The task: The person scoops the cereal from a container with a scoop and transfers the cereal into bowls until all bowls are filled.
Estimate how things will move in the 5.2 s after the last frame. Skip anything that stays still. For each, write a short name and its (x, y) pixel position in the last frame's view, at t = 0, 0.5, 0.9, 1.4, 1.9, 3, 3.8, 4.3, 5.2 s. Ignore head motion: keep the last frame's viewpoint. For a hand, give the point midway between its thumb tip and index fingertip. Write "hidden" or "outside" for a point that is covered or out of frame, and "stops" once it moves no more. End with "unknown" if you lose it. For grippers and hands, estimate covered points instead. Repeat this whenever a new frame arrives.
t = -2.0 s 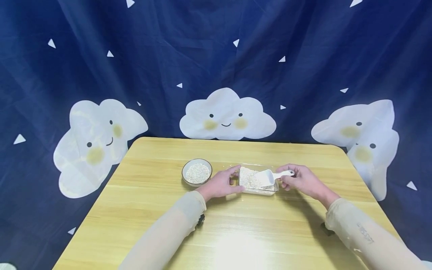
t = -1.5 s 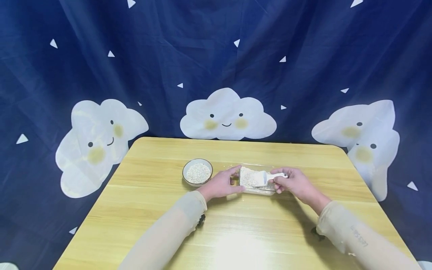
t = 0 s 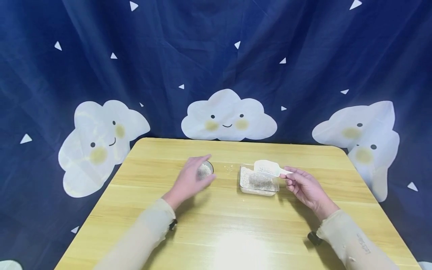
white plastic scoop: (271, 169) (267, 168) (254, 165) (223, 166) (211, 169) (216, 164) (204, 160) (258, 158) (277, 173)
left hand: (212, 167) (188, 173) (190, 173) (192, 173) (192, 173) (192, 174) (193, 173) (193, 168) (242, 179)
right hand: (286, 173) (282, 171) (267, 168) (235, 165) (221, 168) (223, 165) (213, 168) (268, 160) (284, 171)

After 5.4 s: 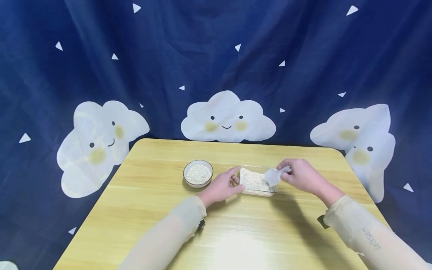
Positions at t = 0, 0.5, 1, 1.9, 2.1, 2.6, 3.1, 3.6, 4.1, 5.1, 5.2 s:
white plastic scoop: (275, 175) (271, 180) (266, 181) (258, 178) (257, 177) (260, 176) (278, 166) (271, 168) (270, 167) (235, 162) (231, 163)
left hand: (242, 177) (243, 178) (243, 179) (243, 179) (242, 179) (242, 178) (242, 179) (240, 177) (196, 168) (190, 175) (190, 174)
right hand: (280, 173) (275, 178) (275, 180) (268, 178) (266, 179) (272, 178) (289, 175) (284, 174) (283, 172) (248, 163) (243, 163)

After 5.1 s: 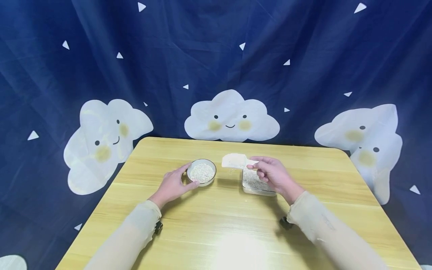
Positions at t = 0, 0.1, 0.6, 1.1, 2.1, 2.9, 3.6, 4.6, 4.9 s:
white plastic scoop: (239, 161) (235, 162) (221, 163) (213, 165) (208, 158) (238, 156) (291, 169) (267, 170) (261, 170)
left hand: (193, 174) (193, 173) (195, 173) (195, 173) (195, 172) (195, 173) (199, 170) (246, 175) (246, 175)
right hand: (251, 163) (247, 163) (230, 163) (220, 165) (214, 166) (250, 159) (302, 172) (274, 169) (267, 169)

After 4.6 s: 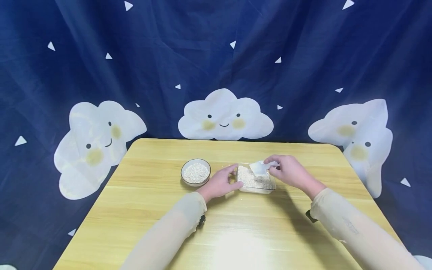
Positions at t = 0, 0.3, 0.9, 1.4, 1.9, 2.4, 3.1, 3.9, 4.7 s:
white plastic scoop: (261, 168) (255, 168) (254, 170) (268, 177) (263, 179) (256, 176) (273, 169) (272, 166) (254, 159)
left hand: (240, 174) (241, 174) (241, 175) (241, 176) (242, 175) (241, 176) (243, 175) (203, 165) (188, 173)
right hand: (268, 167) (260, 167) (259, 171) (273, 175) (271, 179) (266, 177) (285, 174) (284, 171) (266, 163)

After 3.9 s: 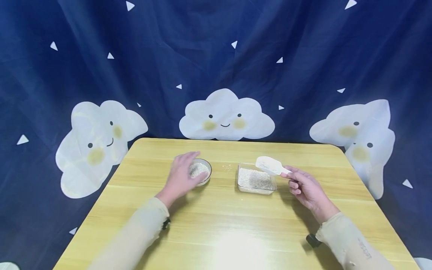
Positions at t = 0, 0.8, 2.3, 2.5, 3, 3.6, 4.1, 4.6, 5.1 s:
white plastic scoop: (273, 167) (255, 159) (210, 167) (212, 166) (212, 164) (203, 161) (232, 156) (278, 166) (255, 175)
left hand: (203, 165) (189, 173) (188, 173) (189, 173) (188, 173) (188, 173) (189, 173) (208, 172) (239, 180)
right hand: (285, 171) (267, 163) (216, 167) (218, 166) (217, 163) (212, 169) (242, 158) (286, 168) (266, 175)

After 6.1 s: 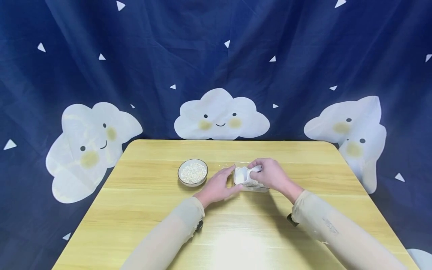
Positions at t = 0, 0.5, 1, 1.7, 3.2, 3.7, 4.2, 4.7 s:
white plastic scoop: (245, 175) (246, 175) (252, 175) (268, 173) (258, 178) (267, 169) (268, 165) (264, 163)
left hand: (238, 176) (238, 175) (241, 176) (240, 177) (237, 176) (238, 176) (237, 176) (208, 170)
right hand: (251, 173) (251, 174) (259, 173) (273, 171) (266, 178) (278, 173) (281, 171) (276, 167)

